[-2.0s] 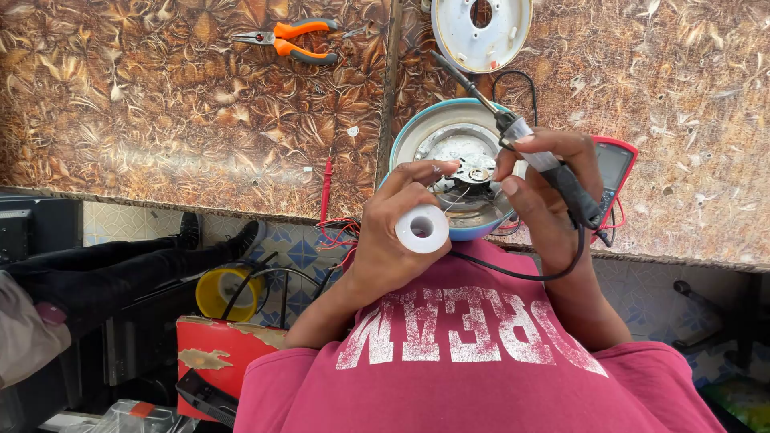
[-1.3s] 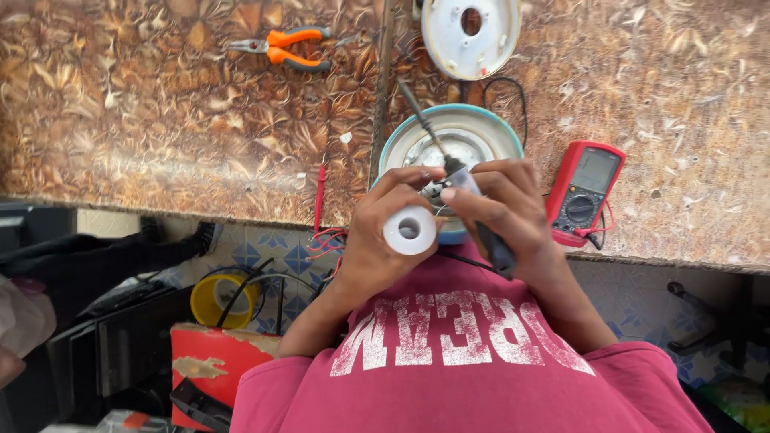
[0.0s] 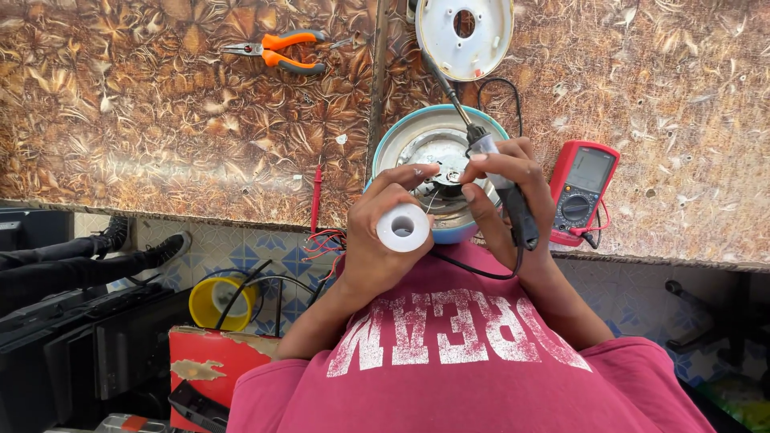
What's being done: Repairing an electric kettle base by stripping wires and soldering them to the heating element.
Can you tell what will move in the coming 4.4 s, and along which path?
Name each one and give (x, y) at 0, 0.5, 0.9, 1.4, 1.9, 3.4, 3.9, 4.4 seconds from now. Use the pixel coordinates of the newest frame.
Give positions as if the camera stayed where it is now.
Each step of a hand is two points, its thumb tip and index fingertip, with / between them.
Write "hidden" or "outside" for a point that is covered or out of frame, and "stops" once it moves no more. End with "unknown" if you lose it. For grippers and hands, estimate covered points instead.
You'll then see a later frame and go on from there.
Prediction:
soldering iron with black handle: (485, 149) (599, 202) (596, 239) (565, 236) (554, 238) (541, 253) (540, 256) (536, 257)
right hand: (468, 184)/(474, 159) (651, 249)/(615, 206) (641, 255)/(604, 247) (593, 253)/(565, 242) (576, 258)/(554, 244) (554, 277)/(531, 259) (552, 278)/(528, 263) (545, 277)/(524, 265)

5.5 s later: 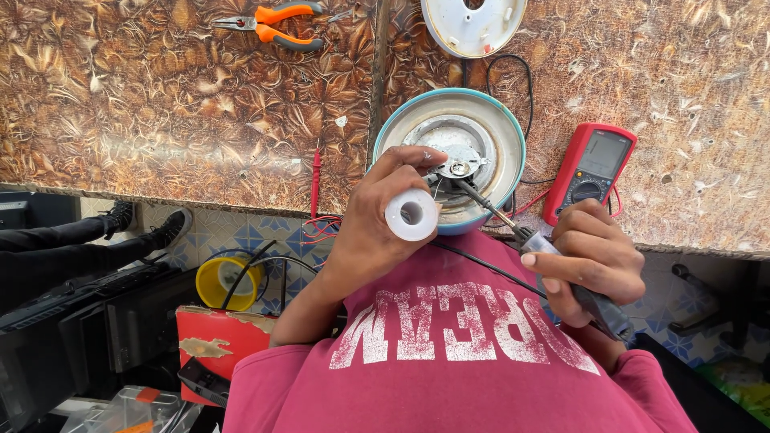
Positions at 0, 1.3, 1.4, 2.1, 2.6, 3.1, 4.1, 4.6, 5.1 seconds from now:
soldering iron with black handle: (543, 251) (547, 253) (551, 253) (597, 245) (580, 235) (574, 228) (563, 225) stops
blue electric kettle: (448, 159) (448, 159) (447, 159) (443, 163) (439, 165) (435, 168) stops
right hand: (552, 272)/(528, 260) (554, 273)/(532, 260) (561, 277)/(537, 262) (625, 277)/(610, 253) (593, 262)/(588, 242) (588, 260)/(578, 238) (580, 259)/(565, 234) (573, 261)/(557, 239) (574, 261)/(557, 241)

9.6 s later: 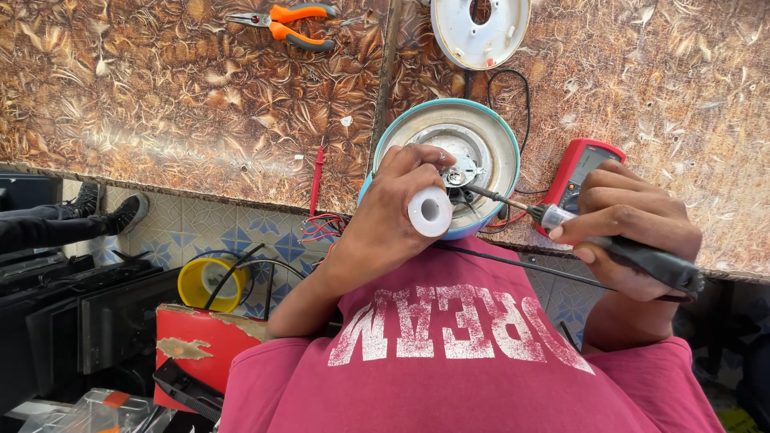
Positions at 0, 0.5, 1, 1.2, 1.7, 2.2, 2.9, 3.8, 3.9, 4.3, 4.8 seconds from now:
white solder wire spool: (430, 210) (430, 212) (430, 213) (431, 213) (430, 211) (430, 211) (431, 212) (417, 210) (416, 208) stops
right hand: (582, 252)/(556, 233) (582, 253)/(560, 234) (583, 254)/(560, 235) (582, 255)/(560, 236) (581, 254)/(558, 235) (580, 256)/(562, 237) (580, 253)/(559, 235) (583, 249)/(560, 230) (583, 248)/(561, 227) (585, 243)/(564, 221) (589, 245)/(571, 224)

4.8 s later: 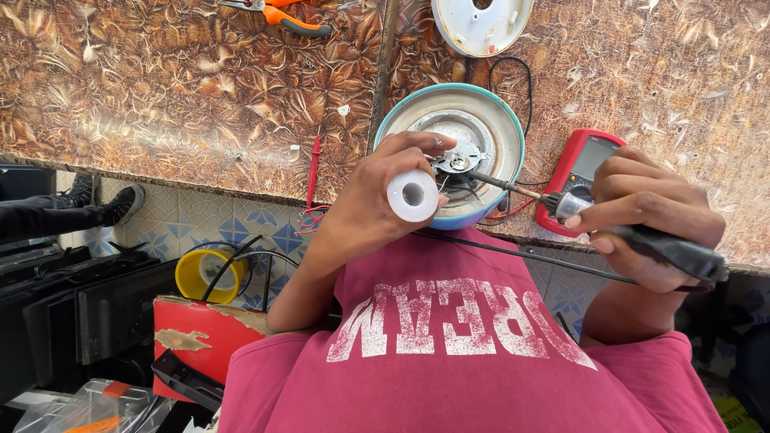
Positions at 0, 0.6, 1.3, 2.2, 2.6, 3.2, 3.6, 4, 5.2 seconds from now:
soldering iron with black handle: (577, 209) (574, 209) (571, 208) (577, 221) (563, 219) (554, 217) stops
right hand: (594, 240)/(576, 217) (591, 236)/(572, 217) (588, 235)/(563, 223) (596, 250)/(571, 233) (578, 248)/(554, 230) (573, 247)/(547, 231) stops

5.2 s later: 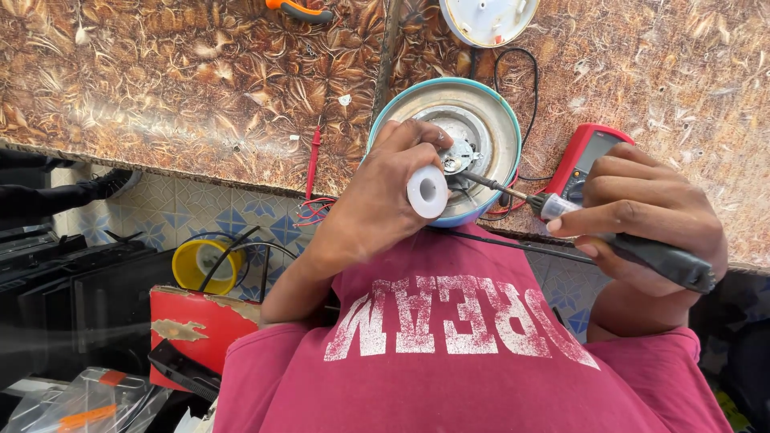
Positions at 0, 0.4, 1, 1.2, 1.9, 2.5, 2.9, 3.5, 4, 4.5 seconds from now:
soldering iron with black handle: (565, 212) (566, 213) (567, 216) (565, 216) (562, 215) (562, 215) (565, 216) (639, 164) (512, 99) (536, 92)
white solder wire spool: (427, 191) (426, 191) (427, 192) (427, 192) (427, 193) (427, 191) (427, 191) (419, 190) (404, 186) (278, 100)
left hand: (451, 197)/(442, 184) (450, 199)/(439, 187) (451, 199)/(439, 186) (449, 198)/(439, 186) (453, 201)/(439, 187) (454, 199)/(438, 187) (453, 198)/(438, 187) (448, 196)/(433, 184) (443, 198)/(421, 182) (325, 90)/(296, 77)
right hand: (585, 242)/(554, 226) (584, 242)/(554, 227) (586, 247)/(555, 231) (584, 247)/(556, 230) (583, 248)/(552, 229) (582, 248)/(551, 229) (585, 251)/(554, 229) (651, 213)/(669, 175) (494, 150)/(501, 116) (505, 144)/(527, 106)

